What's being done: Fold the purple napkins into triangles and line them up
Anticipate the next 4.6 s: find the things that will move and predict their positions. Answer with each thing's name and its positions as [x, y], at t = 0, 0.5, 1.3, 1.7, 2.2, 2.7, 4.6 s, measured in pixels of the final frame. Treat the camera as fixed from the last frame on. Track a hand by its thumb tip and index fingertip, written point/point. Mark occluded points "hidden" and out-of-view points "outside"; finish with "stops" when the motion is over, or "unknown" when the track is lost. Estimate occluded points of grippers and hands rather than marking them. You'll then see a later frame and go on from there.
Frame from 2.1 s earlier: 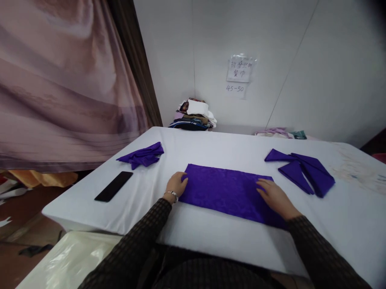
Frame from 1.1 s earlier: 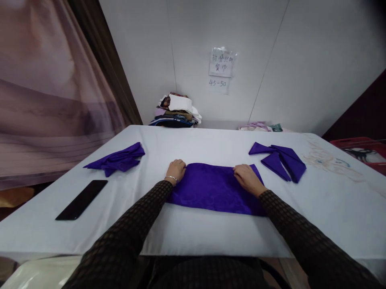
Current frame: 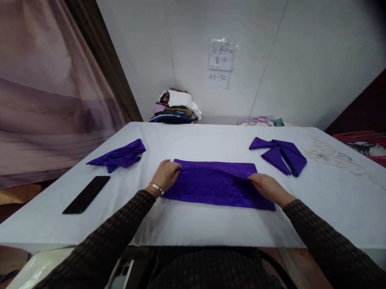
purple napkin: [213, 183] [215, 184] [215, 183] [215, 183] [208, 184] [214, 186] [205, 207]
left hand: [177, 172]/[182, 169] [172, 197]/[175, 199] [174, 166]/[168, 162] [176, 173]/[173, 171] [168, 176]/[166, 170] [172, 168]/[173, 162] [156, 224]/[158, 228]
right hand: [253, 181]/[247, 181] [266, 203]/[256, 202] [263, 172]/[263, 165] [264, 181]/[265, 176] [249, 167]/[251, 166] [253, 163]/[255, 166] [276, 219]/[274, 218]

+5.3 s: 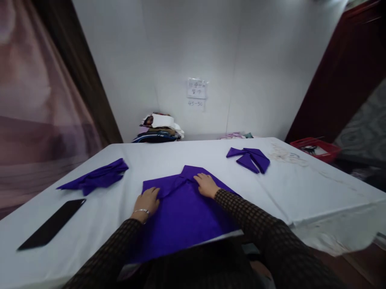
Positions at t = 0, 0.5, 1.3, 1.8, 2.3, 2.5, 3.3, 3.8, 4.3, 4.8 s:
purple napkin: [182, 210] [186, 197] [190, 183] [191, 190] [191, 190] [191, 190] [193, 191] [192, 196] [190, 186] [191, 185]
left hand: [156, 199]/[160, 190] [152, 178]/[156, 179] [168, 177]/[167, 174] [166, 176]/[161, 170] [149, 198]/[149, 190] [149, 222]/[153, 212] [152, 232]/[154, 233] [137, 228]/[136, 230] [158, 173]/[153, 177] [156, 176]/[154, 174]
right hand: [200, 186]/[193, 178] [209, 166]/[205, 166] [209, 169]/[206, 167] [206, 168]/[206, 164] [237, 186]/[236, 181] [242, 201]/[238, 192] [249, 215]/[245, 211] [255, 204]/[252, 204] [223, 163]/[223, 164] [221, 166]/[221, 163]

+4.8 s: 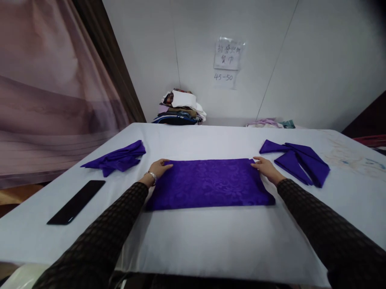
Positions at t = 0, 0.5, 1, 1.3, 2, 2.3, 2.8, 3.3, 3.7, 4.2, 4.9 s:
left hand: [172, 164]/[170, 161] [166, 162]/[164, 158] [167, 160]/[161, 156] [192, 194]/[191, 180] [195, 199]/[193, 183] [222, 203]/[217, 184] [209, 216]/[206, 192] [157, 181]/[155, 176] [167, 166]/[165, 164] [166, 163]/[166, 165] [197, 232]/[198, 202]
right hand: [251, 164]/[251, 159] [250, 161]/[249, 156] [251, 161]/[251, 154] [220, 194]/[217, 180] [256, 206]/[255, 189] [256, 206]/[255, 189] [257, 206]/[256, 189] [250, 206]/[248, 187] [209, 221]/[204, 198] unknown

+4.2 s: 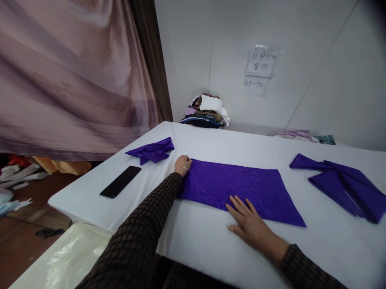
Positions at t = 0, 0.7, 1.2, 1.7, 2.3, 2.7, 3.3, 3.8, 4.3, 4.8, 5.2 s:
left hand: [191, 161]/[191, 162] [218, 233]/[220, 203] [191, 198]/[186, 180] [214, 216]/[213, 195] [218, 187]/[215, 174] [212, 173]/[206, 163] [212, 174]/[206, 164] [206, 167]/[201, 160] [206, 192]/[204, 177] [205, 191]/[203, 177] [205, 189]/[202, 175]

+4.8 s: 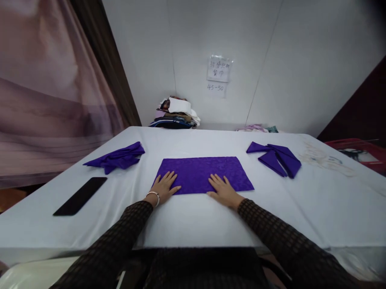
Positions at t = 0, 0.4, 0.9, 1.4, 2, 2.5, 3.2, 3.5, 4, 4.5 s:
left hand: [179, 187]/[177, 175] [179, 185]/[176, 174] [209, 203]/[205, 187] [167, 203]/[160, 190] [197, 214]/[194, 194] [197, 212]/[193, 194] [228, 213]/[222, 191] [216, 209]/[213, 191] [160, 205]/[155, 192] [187, 175]/[184, 167]
right hand: [207, 194]/[207, 180] [246, 190]/[248, 179] [215, 207]/[213, 190] [238, 207]/[236, 191] [223, 206]/[222, 189] [214, 210]/[211, 193] [247, 204]/[246, 191] [248, 204]/[246, 191] [249, 205]/[247, 193] [208, 187]/[208, 176]

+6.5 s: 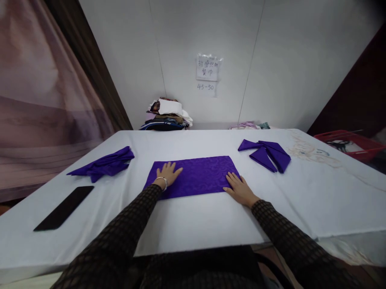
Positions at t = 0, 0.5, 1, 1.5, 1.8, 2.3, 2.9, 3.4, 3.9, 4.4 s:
left hand: [183, 169]/[176, 164] [192, 191]/[190, 178] [153, 189]/[154, 180] [158, 189]/[153, 179] [159, 190]/[154, 179] [171, 178]/[166, 171] [170, 173]/[165, 167] [164, 169]/[160, 165] [153, 183]/[147, 179] [152, 184]/[148, 177]

